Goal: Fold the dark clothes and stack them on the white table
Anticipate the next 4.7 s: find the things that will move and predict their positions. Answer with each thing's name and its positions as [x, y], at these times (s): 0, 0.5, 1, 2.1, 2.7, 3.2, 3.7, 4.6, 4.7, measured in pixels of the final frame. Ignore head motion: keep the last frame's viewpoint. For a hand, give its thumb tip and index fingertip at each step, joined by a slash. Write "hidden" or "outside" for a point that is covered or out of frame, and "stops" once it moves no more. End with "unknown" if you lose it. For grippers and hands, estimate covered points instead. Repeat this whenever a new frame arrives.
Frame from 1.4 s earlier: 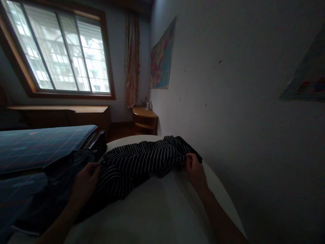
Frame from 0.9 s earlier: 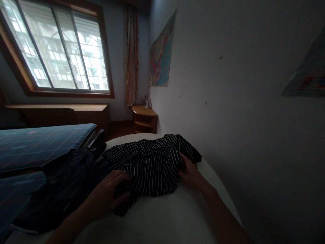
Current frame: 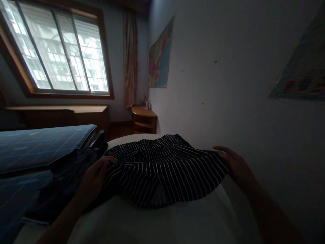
black shirt with white stripes: [155, 169] [154, 185] [155, 184] [155, 176] [152, 178] [153, 180] [154, 183] [151, 176] [150, 173]
left hand: [109, 161]/[114, 164] outside/[137, 241] [137, 226]/[142, 227] [158, 192]/[162, 177] [160, 211]/[167, 199] [157, 179]/[161, 179] [139, 154]/[141, 151] [135, 146]/[137, 143] [133, 139]/[135, 136]
right hand: [216, 152]/[210, 148] [208, 213]/[199, 193] unknown

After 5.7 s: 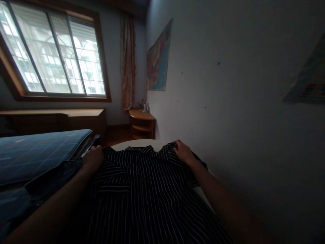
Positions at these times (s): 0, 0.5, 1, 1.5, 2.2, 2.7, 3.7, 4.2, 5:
black shirt with white stripes: [145, 193] [150, 198] [151, 199] [151, 200] [150, 197] [151, 194] [152, 192] [152, 193] [151, 195]
left hand: [100, 151]/[101, 152] [152, 185]/[150, 172] [146, 187]/[140, 173] [161, 209]/[164, 187] [151, 159]/[152, 151] [140, 157]/[143, 155] [163, 146]/[164, 145] [164, 144]/[164, 144] [158, 147]/[161, 142]
right hand: [174, 148]/[173, 144] [193, 160]/[191, 156] [180, 179]/[176, 170] [190, 214]/[188, 196] [199, 164]/[198, 163] [209, 141]/[207, 140] [205, 144]/[202, 140] [168, 177]/[164, 171] [191, 170]/[188, 169]

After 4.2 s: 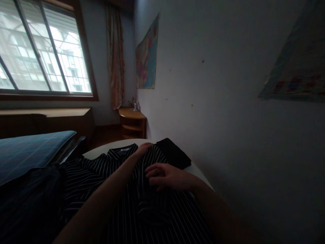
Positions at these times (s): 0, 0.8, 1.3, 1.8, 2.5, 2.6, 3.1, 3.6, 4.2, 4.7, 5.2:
black shirt with white stripes: [137, 195] [137, 196] [137, 197] [132, 202] [131, 201] [132, 201] [135, 197] [137, 195] [136, 196] [127, 201] [125, 203]
left hand: [152, 143]/[152, 142] [146, 146]/[149, 141] [151, 153]/[148, 141] [128, 172]/[125, 163] [152, 192]/[151, 177] [152, 191]/[151, 177] [145, 154]/[146, 145] [151, 141]/[155, 140] [155, 138]/[154, 138] [138, 142]/[138, 142] [134, 150]/[133, 148]
right hand: [152, 177]/[148, 171] [178, 168]/[176, 167] [158, 187]/[154, 176] [137, 225]/[136, 194] [175, 170]/[178, 169] [174, 172]/[177, 170] [172, 173]/[170, 172] [175, 169]/[174, 169] [169, 172]/[167, 167] [147, 194]/[138, 180] [145, 225]/[136, 207]

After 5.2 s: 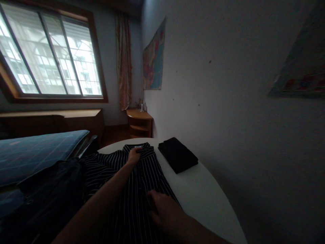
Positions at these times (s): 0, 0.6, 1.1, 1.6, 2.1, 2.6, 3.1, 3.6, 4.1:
black shirt with white stripes: [136, 195] [135, 197] [134, 190] stops
left hand: [143, 148]/[141, 146] [141, 160]/[144, 155] [148, 169]/[146, 159] [149, 168]/[148, 160] [144, 168]/[149, 158] [143, 171]/[151, 160] [145, 171]/[153, 164] [146, 167]/[149, 161] [146, 171]/[152, 166]
right hand: [155, 213]/[147, 198] outside [156, 151]/[156, 152] [156, 144]/[154, 144] [150, 146]/[148, 143] [147, 151]/[141, 154] [145, 151]/[143, 154] [145, 145]/[146, 142] [161, 149]/[158, 146]

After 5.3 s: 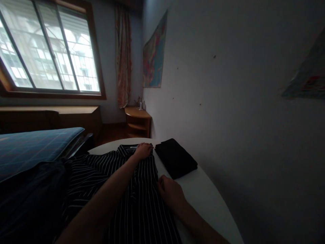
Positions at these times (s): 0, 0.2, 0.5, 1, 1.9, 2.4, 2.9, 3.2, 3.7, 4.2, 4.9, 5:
black shirt with white stripes: [128, 195] [128, 195] [127, 195] [127, 198] [129, 192] [126, 203] [125, 213] [125, 210] [128, 210] [124, 202] [119, 197] [119, 198]
left hand: [151, 148]/[152, 148] [151, 148]/[150, 144] [149, 147]/[147, 143] [145, 163]/[144, 159] [149, 160]/[151, 156] [154, 197]/[155, 180] [158, 219]/[161, 193] [162, 237]/[163, 204] outside/[178, 221] [104, 180]/[112, 168] [74, 185]/[85, 179] [73, 185]/[83, 181]
right hand: [159, 182]/[159, 185] [159, 182]/[159, 184] [160, 180]/[161, 185] [139, 216]/[140, 186] [142, 185]/[143, 171] outside outside outside/[155, 223] [159, 186]/[153, 182] [117, 183]/[130, 178] [103, 184]/[97, 177] [100, 191]/[95, 184]

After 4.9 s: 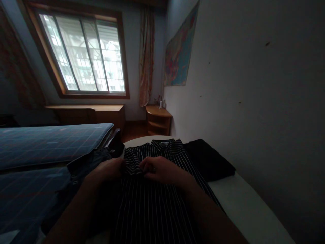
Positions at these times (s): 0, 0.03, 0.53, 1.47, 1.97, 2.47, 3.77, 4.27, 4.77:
black shirt with white stripes: [157, 190] [157, 190] [158, 190] [159, 189] [160, 190] [160, 190] [160, 186] [162, 186] [167, 186]
left hand: [119, 172]/[125, 168] [119, 172]/[124, 169] [125, 163]/[123, 161] [130, 167]/[132, 158] unknown
right hand: [147, 175]/[141, 168] [145, 181]/[140, 174] [150, 175]/[151, 173] [162, 167]/[162, 160] [157, 166]/[156, 158] [154, 168]/[152, 164] [138, 149]/[140, 148] [143, 146]/[145, 143] [154, 139]/[154, 141]

